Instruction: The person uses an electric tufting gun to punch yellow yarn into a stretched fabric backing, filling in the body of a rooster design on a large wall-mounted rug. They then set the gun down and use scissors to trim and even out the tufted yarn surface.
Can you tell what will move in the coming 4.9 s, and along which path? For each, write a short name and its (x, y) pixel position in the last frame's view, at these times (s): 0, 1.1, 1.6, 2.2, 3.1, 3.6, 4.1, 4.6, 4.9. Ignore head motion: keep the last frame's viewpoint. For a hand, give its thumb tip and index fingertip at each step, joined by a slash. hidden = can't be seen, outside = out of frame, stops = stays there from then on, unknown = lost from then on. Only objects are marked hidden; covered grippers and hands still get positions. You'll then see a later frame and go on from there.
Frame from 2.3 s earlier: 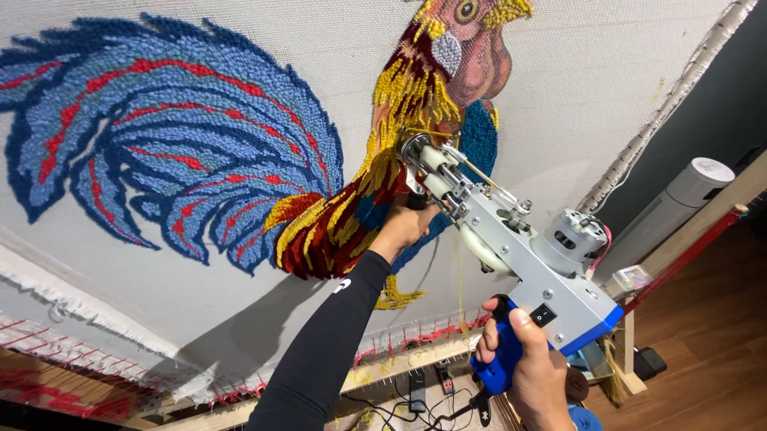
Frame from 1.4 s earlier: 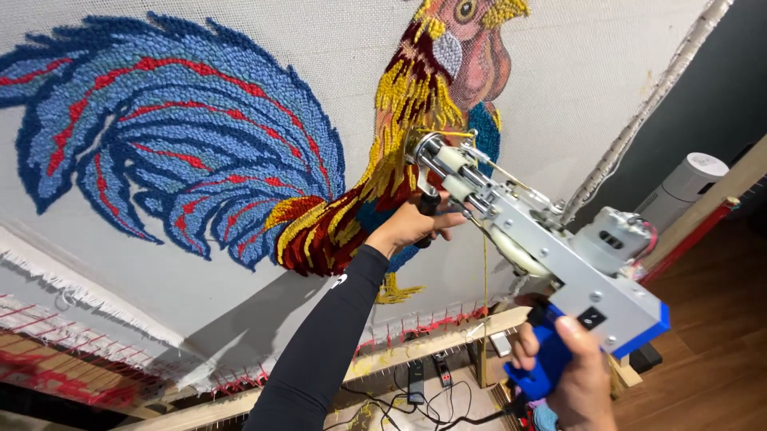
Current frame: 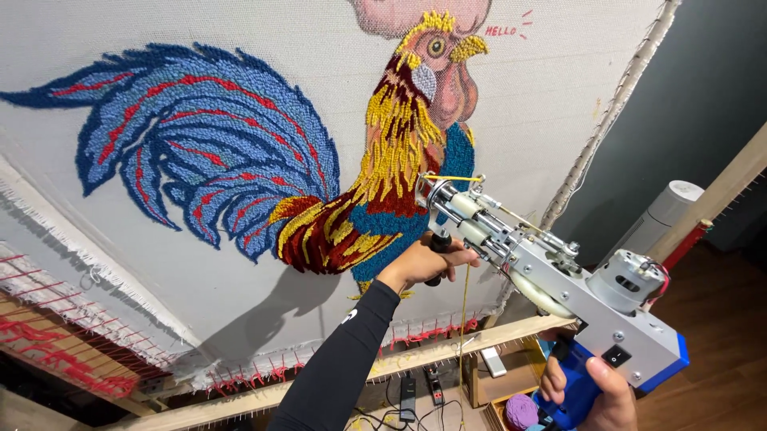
white and blue electric tufting gun: (570, 291) (539, 269) (534, 262) (533, 261) (501, 245) (498, 243) (501, 243) (533, 255) (565, 263)
left hand: (474, 255)/(472, 264) (449, 232)/(449, 237) (449, 231)/(449, 242) (447, 237)/(444, 243) (433, 210)/(432, 217) (432, 207)/(427, 222) (432, 200)/(438, 208) (448, 219)/(452, 227) (461, 218)/(468, 226)
right hand: (595, 362)/(557, 333) (561, 333)/(521, 310) (555, 327)/(517, 307) (553, 325)/(514, 307) (495, 286)/(471, 282) (486, 282)/(477, 271) (488, 286)/(479, 279) (546, 318)/(518, 298) (589, 337)/(543, 306)

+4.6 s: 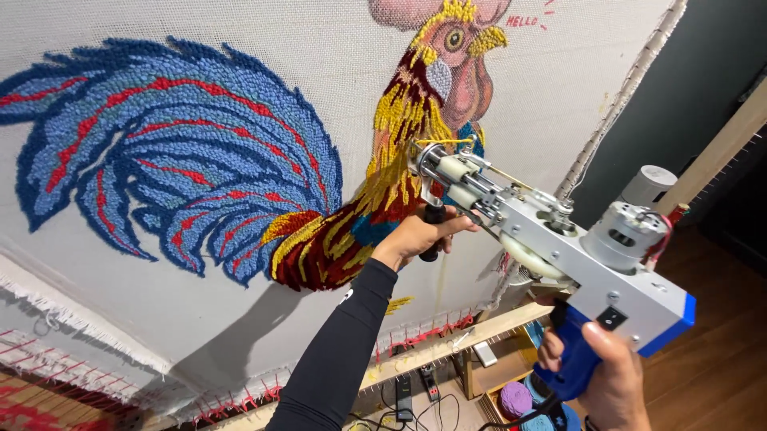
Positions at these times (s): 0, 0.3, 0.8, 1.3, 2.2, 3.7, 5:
white and blue electric tufting gun: (566, 257) (604, 265) (603, 272) (428, 273) (405, 298) (637, 297) (660, 277)
left hand: (466, 221)/(467, 228) (484, 220)/(489, 227) (484, 231)/(489, 236) (352, 277)/(355, 282) (330, 296)/(332, 305) (521, 270)/(517, 267) (543, 250)/(542, 250)
right hand: (593, 328)/(551, 304) (638, 345)/(575, 310) (650, 355)/(587, 319) (533, 205)/(499, 187) (398, 212)/(413, 166) (667, 347)/(639, 321) (688, 327)/(646, 307)

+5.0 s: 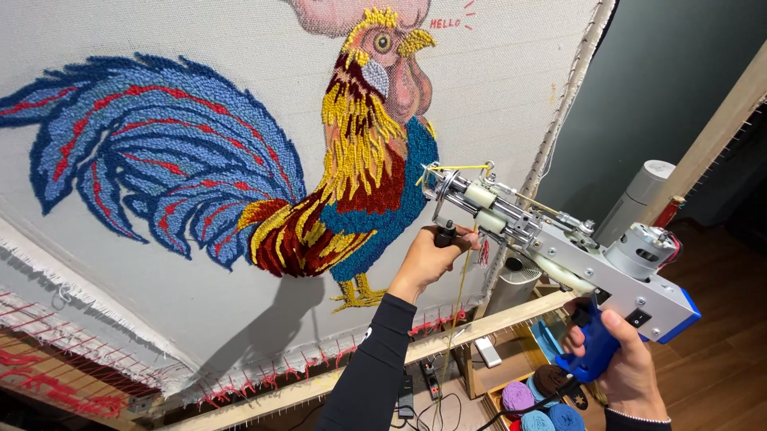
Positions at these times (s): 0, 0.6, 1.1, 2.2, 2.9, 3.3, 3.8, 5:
white and blue electric tufting gun: (584, 263) (585, 263) (565, 268) (551, 243) (542, 235) (538, 231) (520, 222) (471, 209)
left hand: (473, 239)/(475, 240) (480, 241)/(478, 237) (449, 241)/(457, 228) (445, 213)/(447, 212) (442, 210)/(444, 215) (441, 213)/(441, 217) (435, 197)/(433, 198) (416, 177)/(417, 187)
right hand: (611, 313)/(581, 296) (610, 315)/(578, 304) (586, 315)/(557, 305) (571, 298)/(533, 293) (559, 290)/(522, 286) (554, 287)/(524, 286) (514, 269)/(504, 266) (460, 258)/(467, 244)

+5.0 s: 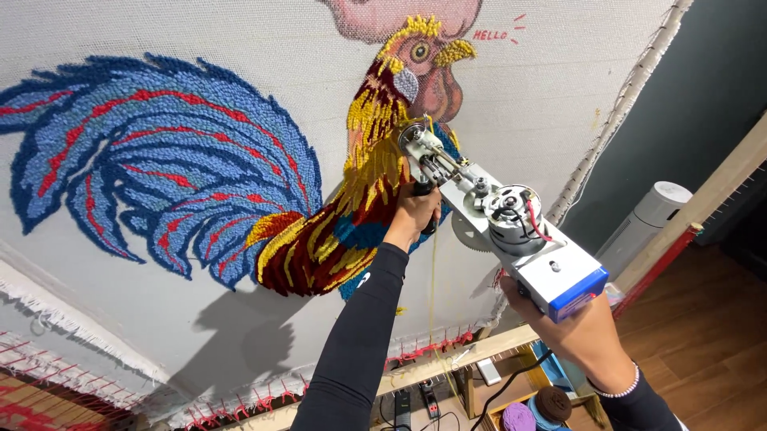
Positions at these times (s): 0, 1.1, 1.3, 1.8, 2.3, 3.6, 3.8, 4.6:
white and blue electric tufting gun: (503, 230) (532, 228) (546, 234) (611, 247) (595, 257) (529, 232) (500, 227) (508, 221)
left hand: (438, 191)/(438, 201) (447, 181)/(448, 201) (452, 191)/(445, 206) (489, 218)/(490, 221) (483, 236)/(480, 241) (452, 197)/(453, 206) (439, 192)/(437, 206) (437, 185)/(435, 198)
right hand: (505, 288)/(511, 273) (520, 284)/(523, 298) (541, 289)/(536, 291) (634, 319)/(585, 298) (612, 315)/(573, 301) (535, 291)/(539, 270) (511, 294)/(516, 263) (509, 279)/(516, 264)

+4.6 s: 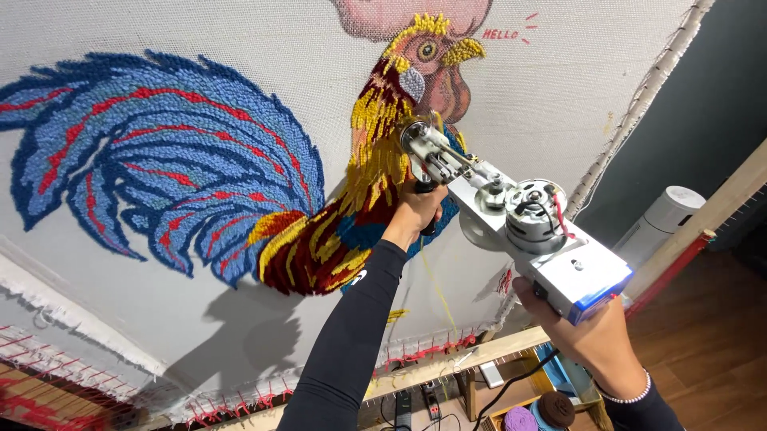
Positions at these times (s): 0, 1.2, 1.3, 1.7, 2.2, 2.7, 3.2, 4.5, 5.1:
white and blue electric tufting gun: (518, 227) (534, 230) (530, 230) (580, 241) (651, 242) (626, 252) (618, 251) (610, 242) (603, 236)
left hand: (444, 187)/(442, 201) (450, 177)/(440, 206) (447, 177)/(439, 207) (462, 207)/(470, 202) (491, 219)/(505, 217) (491, 228)/(495, 231) (486, 234)/(484, 240) (478, 214)/(479, 220) (478, 211)/(478, 217)
right hand: (519, 290)/(526, 275) (526, 285)/(528, 300) (528, 287)/(530, 298) (582, 309)/(570, 278) (672, 319)/(622, 294) (647, 318)/(611, 293) (637, 316)/(595, 298) (630, 307)/(588, 289) (621, 297)/(584, 285)

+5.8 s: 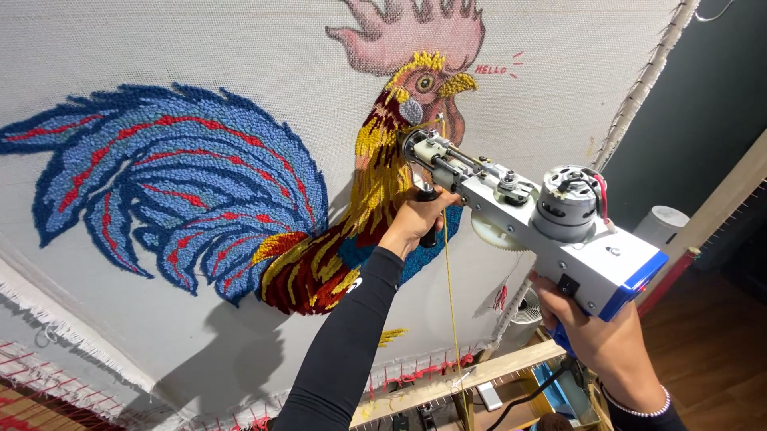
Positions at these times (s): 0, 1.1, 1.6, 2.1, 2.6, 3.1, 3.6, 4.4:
white and blue electric tufting gun: (536, 230) (622, 241) (610, 251) (429, 264) (413, 277) (421, 285) (425, 311) (419, 323)
left hand: (454, 194)/(459, 203) (476, 228)/(490, 226) (473, 237)/(482, 236) (344, 275)/(348, 278) (331, 284)/(340, 284) (336, 292)/(340, 294) (341, 317)/(339, 317) (341, 337)/(337, 339)
right hand: (541, 289)/(538, 277) (649, 304)/(601, 290) (653, 315)/(592, 304) (473, 205)/(468, 168) (405, 187)/(418, 143) (413, 212)/(419, 168) (419, 232)/(417, 189) (415, 238)/(414, 189)

